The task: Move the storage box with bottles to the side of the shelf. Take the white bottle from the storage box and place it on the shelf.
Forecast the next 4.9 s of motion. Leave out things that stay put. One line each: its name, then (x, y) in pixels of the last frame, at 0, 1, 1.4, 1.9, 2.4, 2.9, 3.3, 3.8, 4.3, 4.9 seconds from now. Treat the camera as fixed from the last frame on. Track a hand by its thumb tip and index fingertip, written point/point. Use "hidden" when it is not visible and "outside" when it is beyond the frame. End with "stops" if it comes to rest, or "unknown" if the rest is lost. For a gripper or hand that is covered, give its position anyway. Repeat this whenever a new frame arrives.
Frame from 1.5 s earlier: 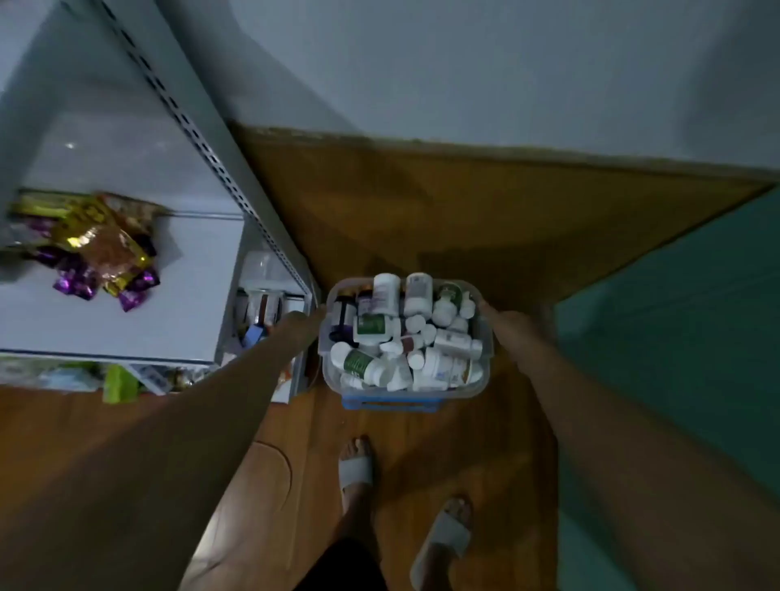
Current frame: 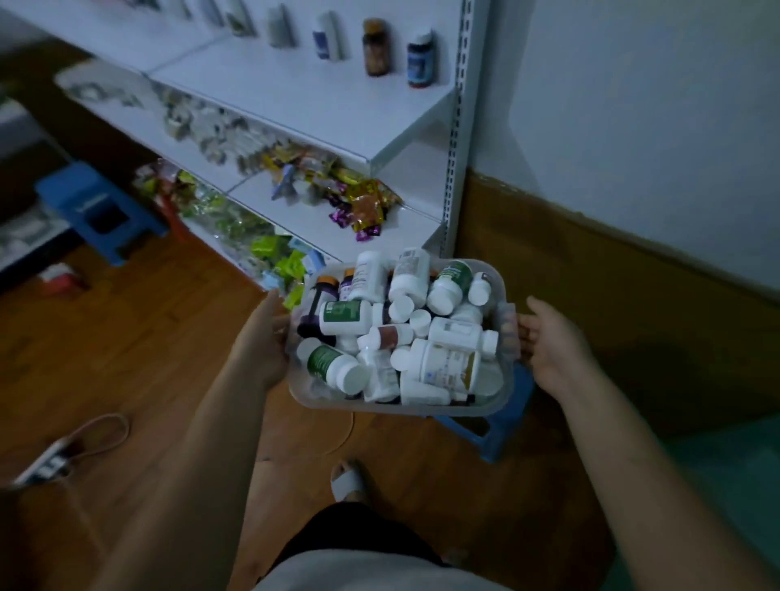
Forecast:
clear plastic storage box of bottles: (400, 335) (24, 294) outside outside outside outside outside outside outside outside
white bottle with gold label: (369, 275) (369, 275) (369, 275) (369, 275) (369, 275) (369, 275) (369, 275) (369, 275) (369, 275) (1, 137)
white bottle with gold label: (409, 277) (409, 277) (409, 277) (409, 277) (409, 277) (409, 277) (409, 277) (409, 277) (409, 277) (10, 127)
left hand: (280, 289)/(316, 321) outside outside outside outside outside outside outside outside outside
right hand: (526, 302)/(502, 317) (160, 237)/(152, 249) (101, 186)/(92, 194) (49, 146)/(39, 152) (11, 110)/outside (10, 86)/(1, 85) (20, 91)/(14, 95) (43, 114)/(40, 118) (53, 123)/(49, 123) outside/(12, 124)

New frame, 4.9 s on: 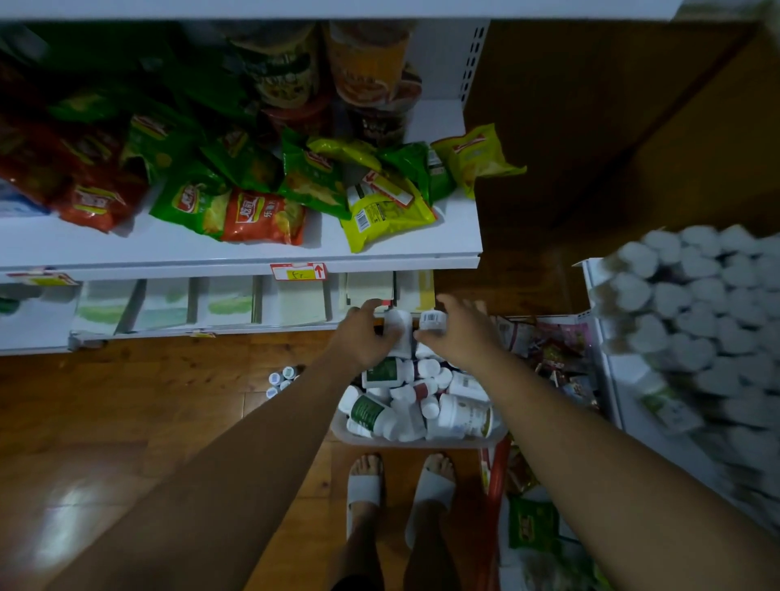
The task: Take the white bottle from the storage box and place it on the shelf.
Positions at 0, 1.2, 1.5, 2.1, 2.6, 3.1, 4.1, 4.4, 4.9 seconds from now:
white bottle with gold label: (397, 331) (507, 209) hidden hidden hidden hidden hidden hidden hidden
white bottle with gold label: (431, 329) (731, 265) hidden hidden hidden hidden hidden hidden hidden
left hand: (404, 328)/(379, 301) (435, 216)/(495, 105) unknown
right hand: (415, 331)/(439, 300) outside/(680, 192) unknown

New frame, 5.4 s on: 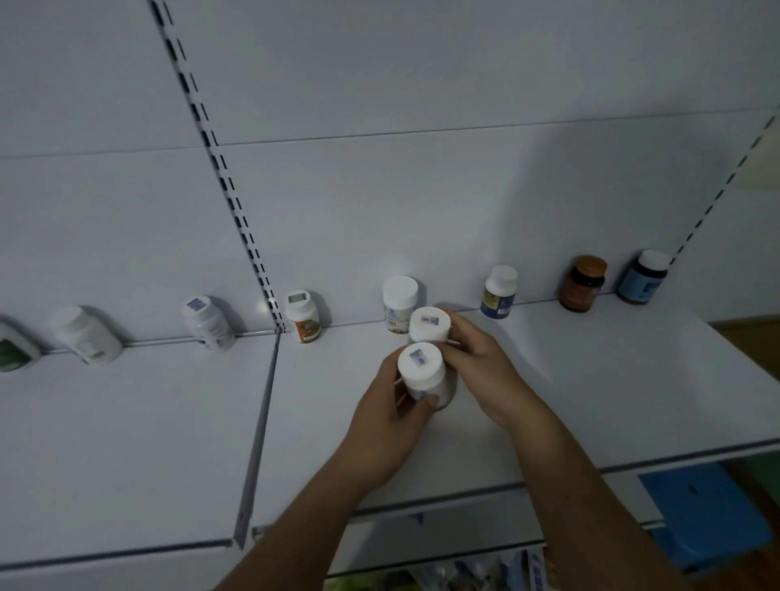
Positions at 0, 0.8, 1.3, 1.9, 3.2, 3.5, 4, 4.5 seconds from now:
white bottle with gold label: (423, 373) (415, 359) (434, 349) stops
white bottle with gold label: (429, 331) (403, 323) (416, 322) stops
left hand: (430, 395)/(417, 348) (414, 376)/(396, 324) (260, 334)/(219, 265) outside unknown
right hand: (430, 343)/(427, 312) (432, 324)/(409, 324) (274, 316)/(281, 263) outside outside outside outside outside

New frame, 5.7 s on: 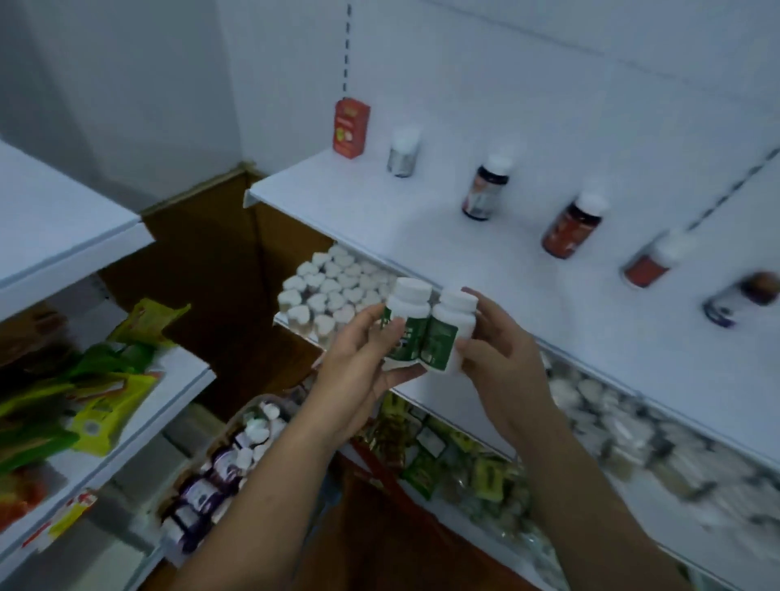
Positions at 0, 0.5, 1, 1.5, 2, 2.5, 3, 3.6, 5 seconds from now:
white bottle with green label: (405, 322) (775, 442) outside outside outside outside outside outside hidden
white bottle with green label: (447, 331) outside outside outside outside outside outside outside hidden
left hand: (402, 321)/(408, 305) outside/(762, 423) outside outside outside outside outside outside outside
right hand: (456, 342)/(461, 296) outside outside outside outside outside outside outside outside

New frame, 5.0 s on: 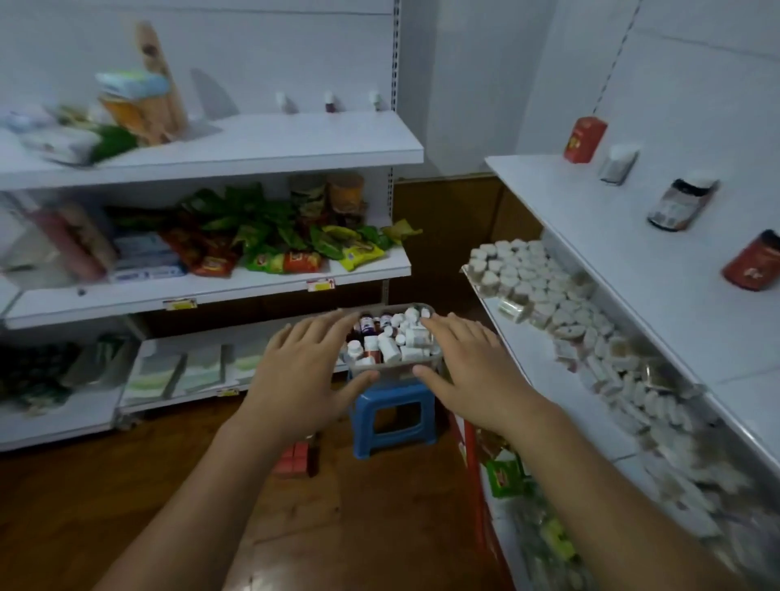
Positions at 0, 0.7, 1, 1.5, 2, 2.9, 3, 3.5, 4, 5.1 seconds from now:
white bottle with purple label: (389, 350) (389, 350) (389, 350) (388, 348) (372, 336) (410, 198) (421, 194) (516, 222) (761, 360) outside
white bottle with gold label: (418, 338) (418, 338) (418, 338) (413, 338) (404, 338) (442, 193) (453, 189) (544, 220) outside hidden
left hand: (381, 368)/(359, 306) (393, 323)/(373, 299) (397, 342)/(378, 324) (392, 357)/(381, 333) (378, 344)/(364, 322) (404, 178)/(418, 186) (413, 174)/(430, 183) (511, 195)/(536, 212) (768, 321)/outside outside
right hand: (414, 361)/(422, 309) (418, 325)/(425, 303) (418, 330)/(424, 311) (422, 347)/(418, 333) (405, 348)/(408, 333) (440, 195)/(460, 178) (447, 194)/(471, 176) (520, 224)/(553, 223) outside unknown

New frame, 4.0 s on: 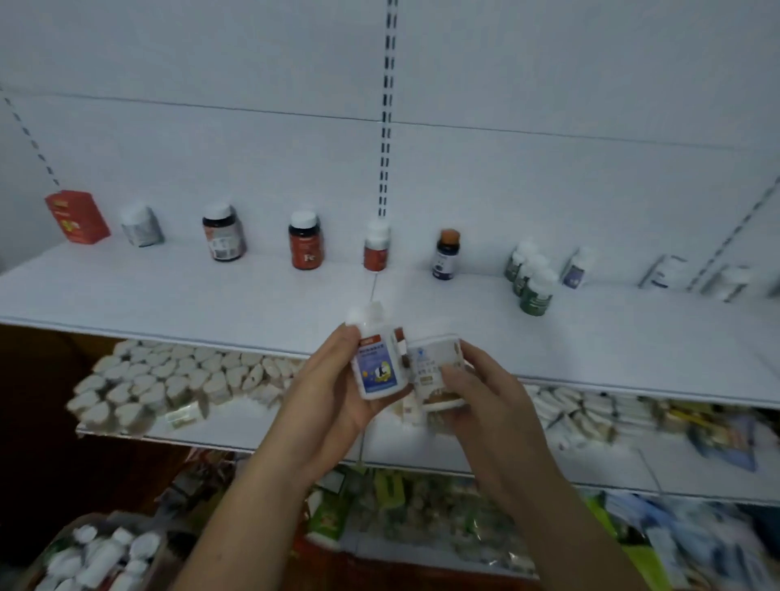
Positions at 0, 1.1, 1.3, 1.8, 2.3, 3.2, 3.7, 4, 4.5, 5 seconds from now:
white bottle with purple label: (375, 352) (652, 320) (639, 306) (604, 284) (593, 279) stops
white bottle with gold label: (438, 372) (733, 343) (707, 321) (675, 304) (688, 297) outside outside outside outside outside
left hand: (357, 331)/(389, 321) (649, 307)/(654, 307) (641, 290)/(640, 291) (624, 296)/(610, 266) (609, 290)/(588, 265) outside/(751, 249) outside outside outside outside
right hand: (445, 370)/(437, 345) (748, 352)/(741, 333) (717, 329)/(711, 315) (686, 309)/(680, 295) (700, 303)/(691, 287) outside outside outside outside outside

